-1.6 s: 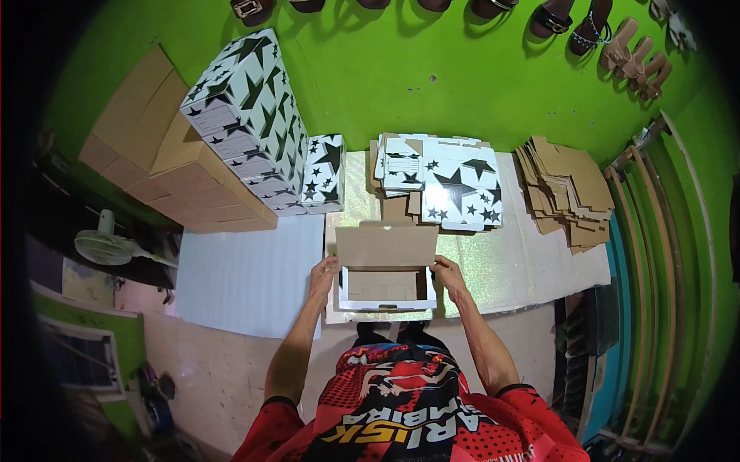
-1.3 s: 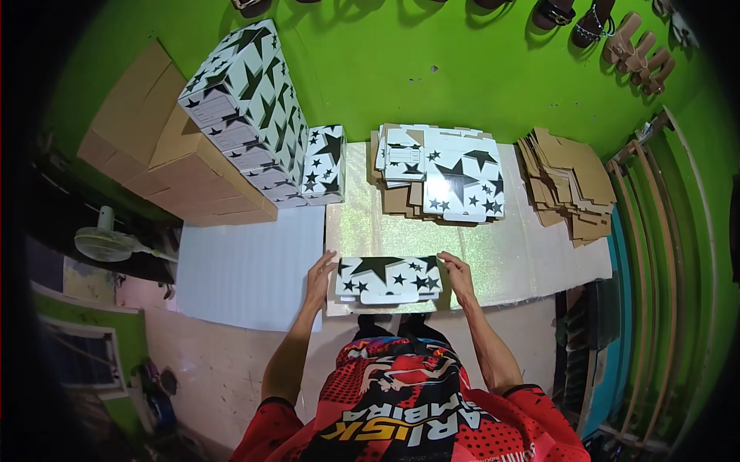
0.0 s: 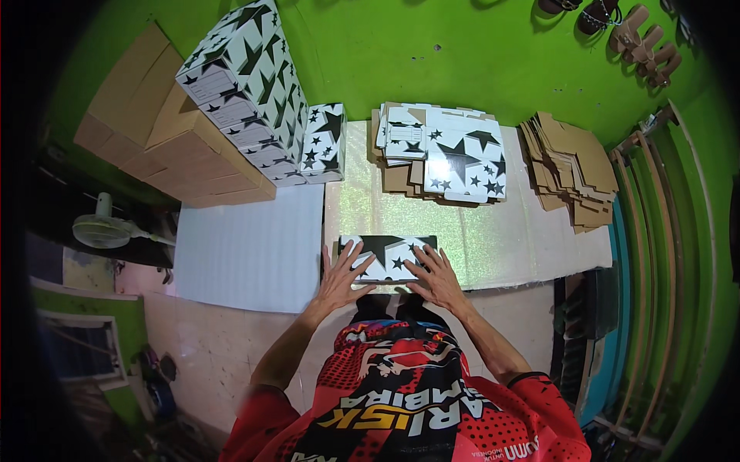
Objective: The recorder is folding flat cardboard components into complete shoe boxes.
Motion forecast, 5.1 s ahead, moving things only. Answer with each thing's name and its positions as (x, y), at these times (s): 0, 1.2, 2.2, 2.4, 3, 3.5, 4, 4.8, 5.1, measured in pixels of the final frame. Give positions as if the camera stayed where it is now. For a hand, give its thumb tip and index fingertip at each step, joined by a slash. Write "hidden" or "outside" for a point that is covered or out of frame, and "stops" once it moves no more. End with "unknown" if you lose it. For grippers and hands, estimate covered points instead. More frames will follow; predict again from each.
white shoe box with black stars: (387, 260) (393, 253) (392, 254) (393, 253) (383, 240) (381, 244) (339, 149) (318, 128) (319, 126)
left hand: (373, 289)/(374, 256) (383, 283)/(386, 276) (390, 283)/(392, 266) (388, 280)/(391, 263) (373, 260)/(379, 247) (385, 301)/(378, 270) (333, 206)/(326, 179) (320, 200)/(318, 164) (326, 200)/(321, 164)
right hand: (409, 285)/(405, 261) (405, 286)/(395, 277) (402, 282)/(401, 275) (401, 278)/(402, 271) (405, 272)/(412, 240) (406, 292)/(398, 273) (356, 203)/(353, 177) (332, 167)/(328, 144) (333, 171)/(335, 144)

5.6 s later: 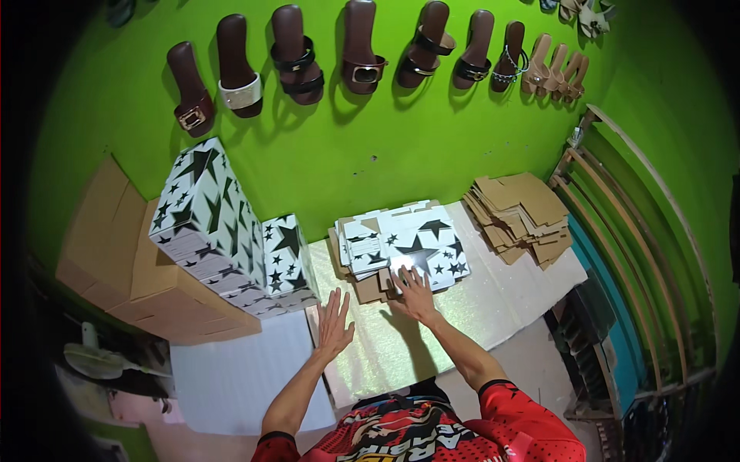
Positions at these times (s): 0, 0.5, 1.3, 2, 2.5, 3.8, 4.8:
white shoe box with black stars: (408, 247) (408, 247) (401, 253) (413, 255) (429, 291) (366, 354) (406, 355)
left hand: (353, 325)/(348, 293) (395, 315)/(387, 284) (372, 274)/(347, 262) (367, 273)/(356, 263) (406, 331)/(395, 319) (341, 363)/(333, 357) (424, 327)/(419, 312)
right hand: (387, 302)/(393, 273) (408, 288)/(407, 259) (419, 293)/(402, 250) (414, 234)/(421, 231) (414, 270)/(434, 252) (394, 339)/(378, 315) (417, 391)/(415, 389)

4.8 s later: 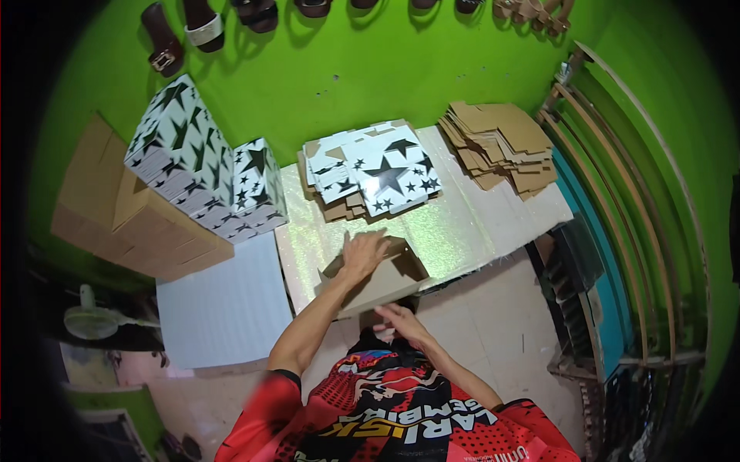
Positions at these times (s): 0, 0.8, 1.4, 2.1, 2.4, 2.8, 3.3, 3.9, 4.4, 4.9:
left hand: (389, 244)/(385, 229) (357, 284)/(348, 259) (349, 268)/(339, 248) (364, 293)/(339, 267) (367, 291)/(339, 260) (357, 314)/(335, 265) (333, 305)/(296, 276) (340, 325)/(304, 304) (337, 291)/(300, 281) (387, 300)/(374, 273)
right hand: (379, 313)/(380, 313) (405, 284)/(412, 248) (401, 317)/(392, 294) (383, 290)/(383, 254) (386, 288)/(384, 253) (393, 295)/(383, 253) (423, 277)/(424, 238) (430, 295)/(437, 269) (407, 268)/(410, 246) (412, 267)/(435, 242)

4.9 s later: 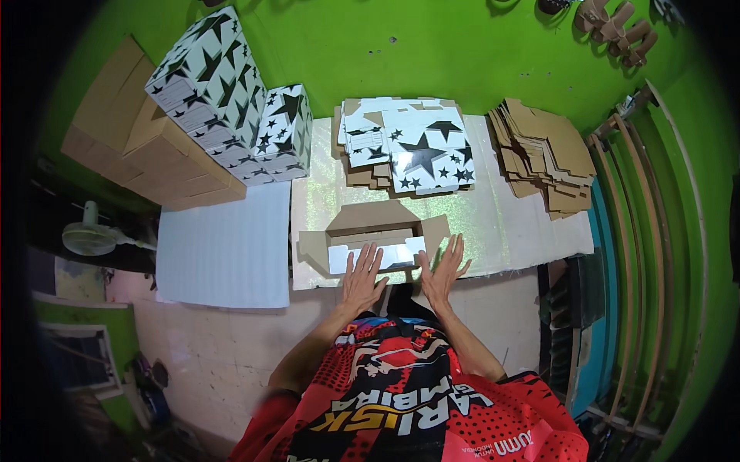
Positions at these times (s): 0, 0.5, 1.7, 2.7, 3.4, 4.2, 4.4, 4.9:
left hand: (387, 280)/(381, 250) (388, 276)/(383, 246) (327, 267)/(298, 253) (361, 276)/(350, 242) (353, 279)/(334, 224) (379, 271)/(373, 239) stops
right hand: (421, 253)/(451, 234) (403, 267)/(410, 242) (387, 270)/(387, 242) (378, 272)/(385, 237) (400, 266)/(404, 215) (376, 239)/(383, 219) (376, 240)/(380, 213) (376, 239)/(379, 212)

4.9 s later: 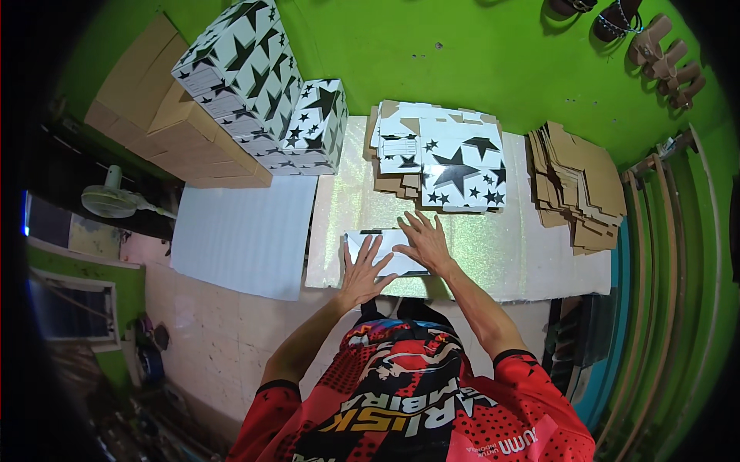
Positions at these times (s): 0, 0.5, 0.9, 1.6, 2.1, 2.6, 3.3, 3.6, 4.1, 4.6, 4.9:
white shoe box with black stars: (386, 253) (385, 252) (385, 253) (379, 248) (382, 248) (388, 247) (373, 251) (374, 237) (378, 246) stops
left hand: (395, 278)/(392, 253) (389, 278)/(374, 242) (386, 284)/(378, 251) (378, 267)/(344, 222) (359, 282)/(364, 225) (385, 277)/(382, 230) (322, 248)/(313, 244) (327, 279)/(311, 258) (338, 287)/(323, 260) (346, 281)/(331, 263) (338, 278)/(337, 263)
right hand: (393, 249)/(401, 222) (388, 257)/(395, 221) (385, 252)/(395, 219) (386, 274)/(389, 226) (409, 279)/(393, 231) (392, 281)/(394, 228) (419, 257)/(430, 243) (421, 275)/(438, 248) (425, 271)/(444, 256) (423, 276)/(432, 264) (429, 273)/(431, 263)

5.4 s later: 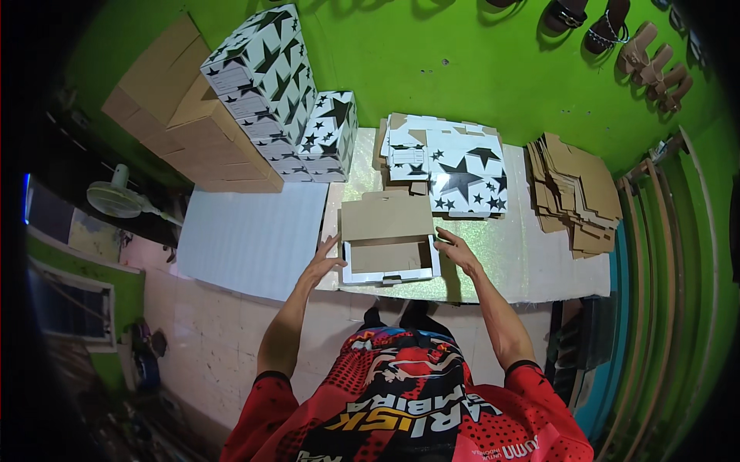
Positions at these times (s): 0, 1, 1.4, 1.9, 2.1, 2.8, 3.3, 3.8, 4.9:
white shoe box with black stars: (388, 247) (389, 263) (389, 259) (389, 259) (389, 258) (390, 255) (390, 255) (389, 273) (372, 220)
left hand: (346, 267)/(340, 235) (376, 291)/(378, 264) (375, 288)/(377, 264) (371, 281)/(378, 260) (368, 270)/(376, 250) (381, 262)/(382, 250) (383, 256)/(381, 247) (372, 280)/(375, 271) (360, 277)/(359, 254)
right hand: (433, 245)/(435, 228) (411, 287)/(404, 266) (411, 281)/(405, 264) (416, 278)/(408, 259) (412, 268)/(403, 249) (398, 261)/(394, 250) (396, 254)/(400, 247) (403, 278)/(414, 255) (388, 277)/(380, 256)

